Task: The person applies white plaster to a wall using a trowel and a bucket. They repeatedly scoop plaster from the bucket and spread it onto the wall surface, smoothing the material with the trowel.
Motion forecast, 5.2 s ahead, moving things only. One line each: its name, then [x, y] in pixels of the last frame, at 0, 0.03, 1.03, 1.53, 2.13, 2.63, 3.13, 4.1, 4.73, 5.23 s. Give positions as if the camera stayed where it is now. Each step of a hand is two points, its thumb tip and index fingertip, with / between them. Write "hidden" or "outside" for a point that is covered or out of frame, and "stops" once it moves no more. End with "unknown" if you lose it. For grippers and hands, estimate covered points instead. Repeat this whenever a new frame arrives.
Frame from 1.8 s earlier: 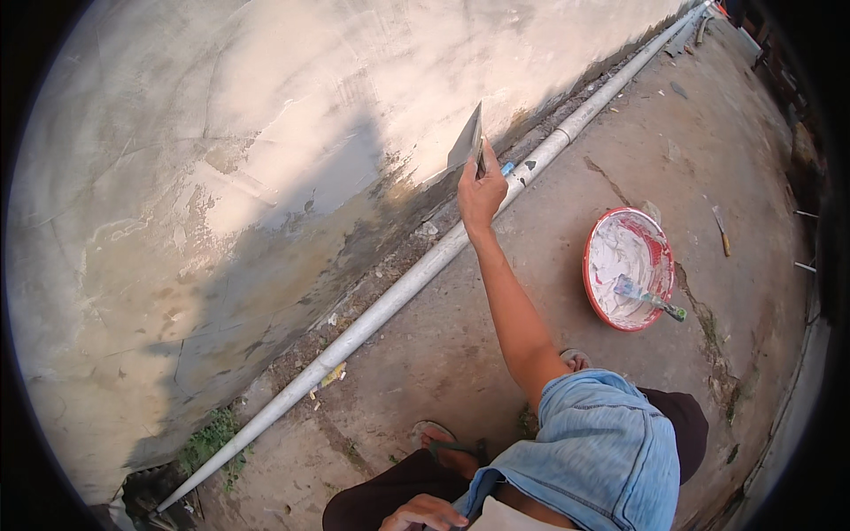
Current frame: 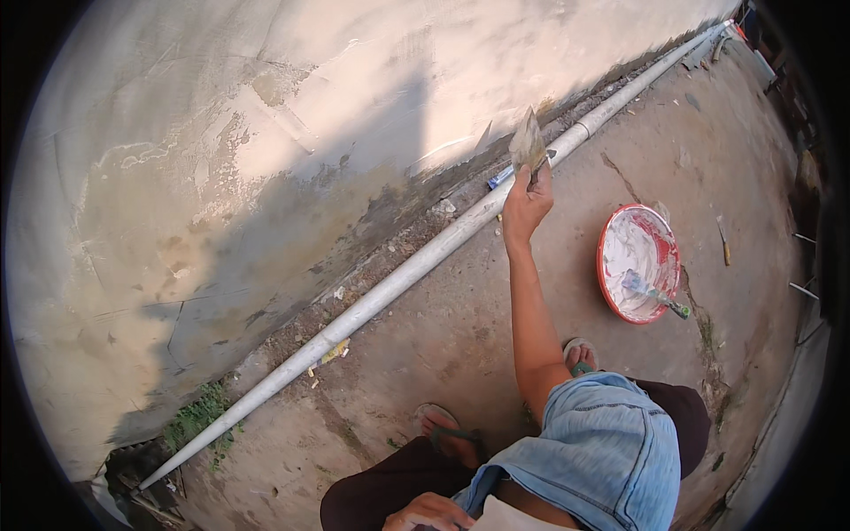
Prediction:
flat rectangular metal trowel: [527, 141] [536, 136] [330, 206] [442, 161] [538, 124] [376, 212] [469, 173] [454, 193] [463, 184] [314, 245]
left hand: outside outside outside outside outside/[440, 525] [463, 524]/[461, 516] outside/[428, 527] outside outside outside
right hand: [498, 181]/[506, 156] [516, 165]/[524, 142] [337, 244]/[318, 210] [434, 190]/[442, 157] [533, 141]/[540, 128] [366, 243]/[370, 213] [453, 193]/[470, 175] [455, 200]/[474, 183] [447, 207]/[464, 182] [345, 269]/[333, 235]

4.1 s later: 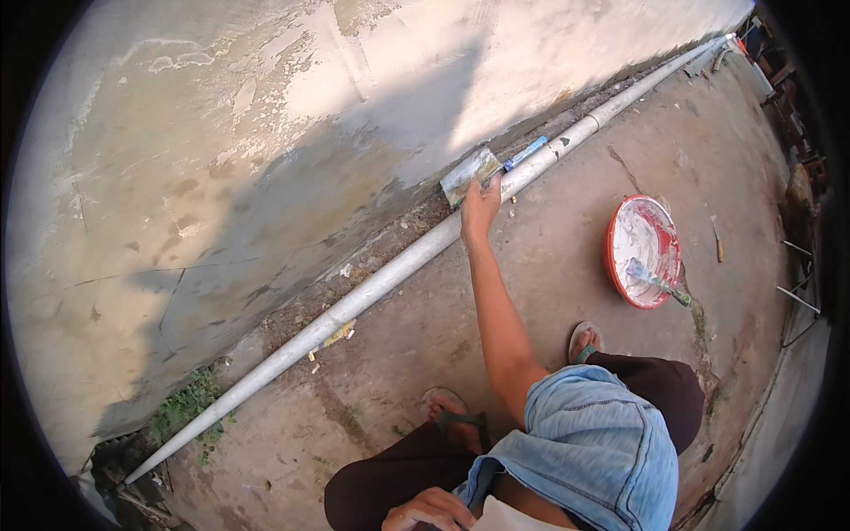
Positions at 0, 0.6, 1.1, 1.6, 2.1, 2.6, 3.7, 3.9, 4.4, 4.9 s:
flat rectangular metal trowel: [470, 177] [486, 166] [336, 217] [392, 119] [515, 134] [340, 188] [334, 203] [332, 203] [335, 203] [331, 231]
right hand: [473, 183]/[490, 168] [469, 187]/[486, 164] [366, 245]/[361, 205] [386, 169]/[392, 113] [504, 157]/[512, 139] [329, 219]/[332, 180] [319, 237]/[324, 214] [316, 235]/[323, 211] [330, 233]/[328, 207] [334, 258]/[324, 232]

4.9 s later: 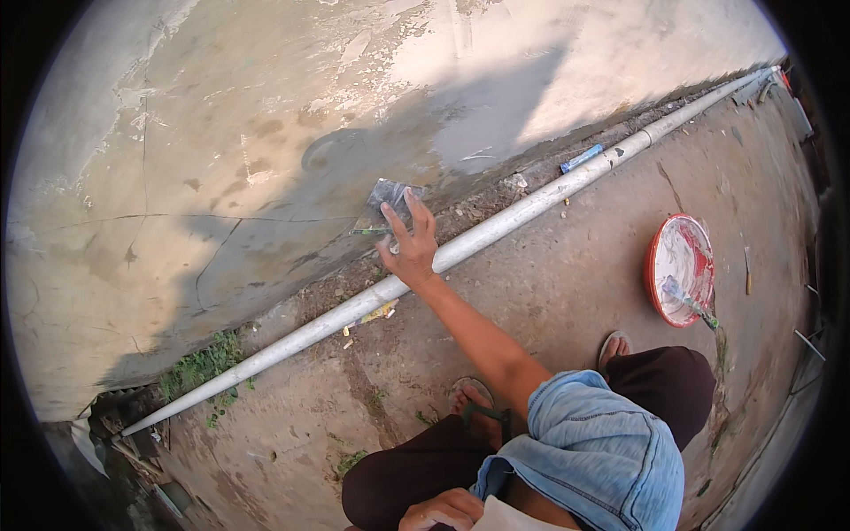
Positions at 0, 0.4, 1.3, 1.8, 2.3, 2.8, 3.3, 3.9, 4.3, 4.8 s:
flat rectangular metal trowel: [390, 206] [429, 210] [515, 159] [502, 175] [383, 171] [561, 113] [432, 190] [416, 186] [334, 222] [384, 242]
right hand: [389, 234]/[385, 206] [437, 226]/[438, 203] [501, 177]/[518, 156] [491, 199]/[506, 168] [391, 208]/[398, 157] [551, 129]/[568, 113] [448, 217]/[452, 182] [403, 213]/[421, 178] [327, 250]/[327, 218] [395, 252]/[397, 226]

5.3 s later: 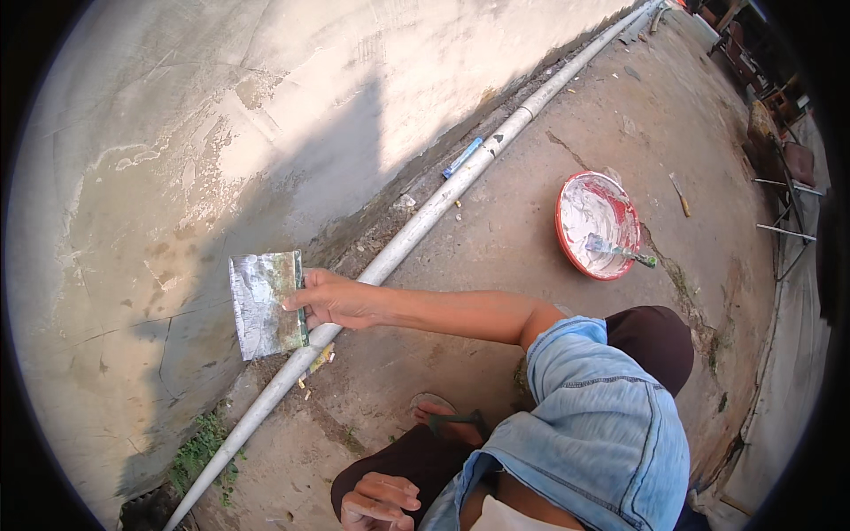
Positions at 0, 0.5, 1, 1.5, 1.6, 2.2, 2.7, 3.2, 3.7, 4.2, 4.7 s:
flat rectangular metal trowel: [268, 304] [556, 192] [538, 239] [485, 210] [491, 212] [538, 236] [530, 213] [480, 196] [482, 212] [502, 201] [502, 194]
green-handled putty knife: [619, 250] [619, 250] [619, 250] [619, 250] [604, 260] [592, 264] [586, 253] [567, 238] [565, 228] [562, 203] [564, 198]
red plaster bucket: [598, 226] [598, 226] [598, 226] [598, 226] [598, 226] [598, 226] [593, 225] [554, 231] [566, 224] stops
left hand: [411, 515]/[395, 510] [480, 396]/[474, 408] [556, 265]/[540, 260] [481, 216]/[477, 216] [486, 219]/[485, 217] [532, 245]/[538, 243] [523, 226]/[531, 224] [474, 207]/[476, 205] [479, 219]/[475, 212] [490, 208]/[494, 202] [494, 197]/[498, 199]
right hand: [288, 304]/[274, 285] [567, 191]/[559, 183] [550, 244]/[537, 240] [618, 250]/[627, 234] [626, 256]/[637, 242] [607, 279]/[616, 266] [603, 261]/[608, 251] [596, 252]/[591, 237] [601, 240]/[597, 226] [596, 212]/[593, 207] [591, 209]/[590, 204]

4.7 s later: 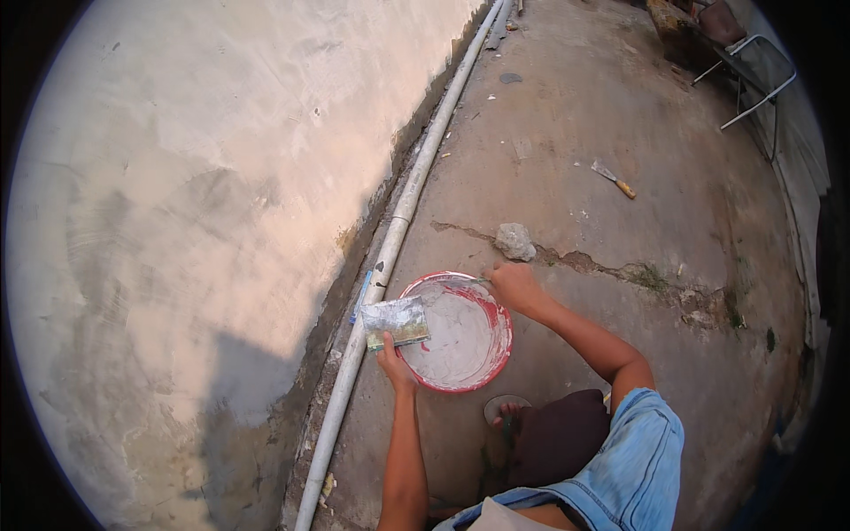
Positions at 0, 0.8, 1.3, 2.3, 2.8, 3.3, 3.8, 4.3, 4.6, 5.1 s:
flat rectangular metal trowel: [394, 323] [401, 295] [396, 293] [415, 282] [422, 276] [426, 279] [426, 285] [425, 282] [415, 282] [411, 285]
green-handled putty knife: [471, 279] [471, 282] [473, 271] [467, 271] [465, 272] [479, 294] [489, 286] [518, 284] [502, 290] [480, 301]
left hand: [384, 333]/[395, 326] [389, 306]/[399, 307] [382, 299]/[394, 296] [399, 291]/[413, 288] [404, 285]/[417, 279] [411, 287]/[423, 283] [411, 292]/[423, 293] [409, 285]/[422, 284] [399, 288]/[413, 285] [394, 291]/[411, 288]
right hand: [491, 286]/[489, 279] [483, 287]/[481, 276] [485, 279]/[483, 267] [478, 282]/[475, 275] [479, 285]/[477, 280] [496, 298]/[494, 293] [507, 299]/[507, 291] [531, 287]/[534, 283] [519, 292]/[520, 288] [492, 307]/[493, 309]

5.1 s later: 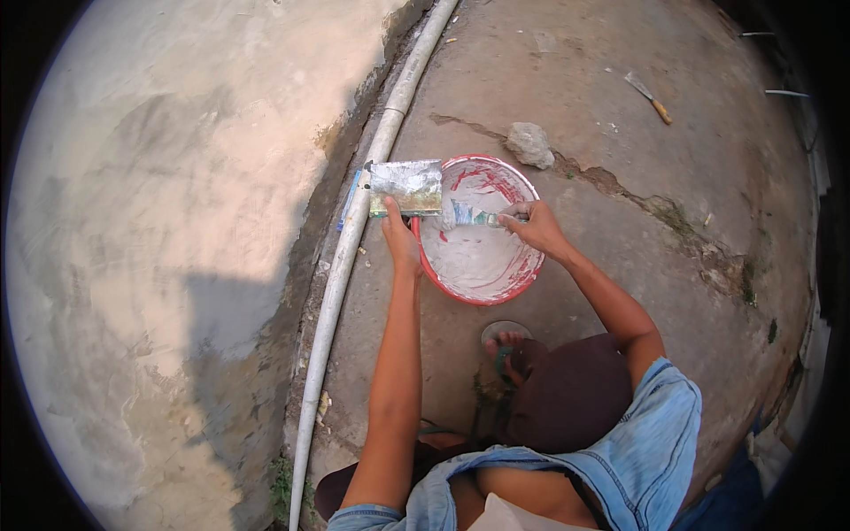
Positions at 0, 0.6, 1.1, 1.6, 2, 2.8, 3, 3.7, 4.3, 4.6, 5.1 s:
flat rectangular metal trowel: [405, 189] [394, 212] [377, 220] [372, 272] [411, 282] [414, 284] [416, 275] [386, 306] [418, 332] [421, 316] [425, 306]
green-handled putty knife: [486, 218] [499, 227] [516, 217] [504, 238] [502, 243] [505, 222] [515, 205] [520, 227] [521, 238] [522, 227] [523, 228]
left hand: [384, 198]/[405, 192] [375, 220]/[392, 209] [369, 231]/[366, 217] [353, 272]/[361, 260] [394, 283]/[409, 268] [400, 281]/[413, 266] [399, 276]/[414, 260] [366, 309]/[373, 306] [432, 296]/[429, 283] [434, 286]/[440, 281] [402, 289]/[419, 289]
right hand: [500, 220]/[501, 220] [522, 228]/[515, 229] [547, 230]/[535, 220] [529, 246]/[525, 234] [517, 250]/[514, 240] [528, 217]/[523, 218] [532, 210]/[524, 204] [536, 215]/[528, 222] [543, 227]/[535, 234] [543, 217]/[537, 223] [545, 219]/[538, 224]

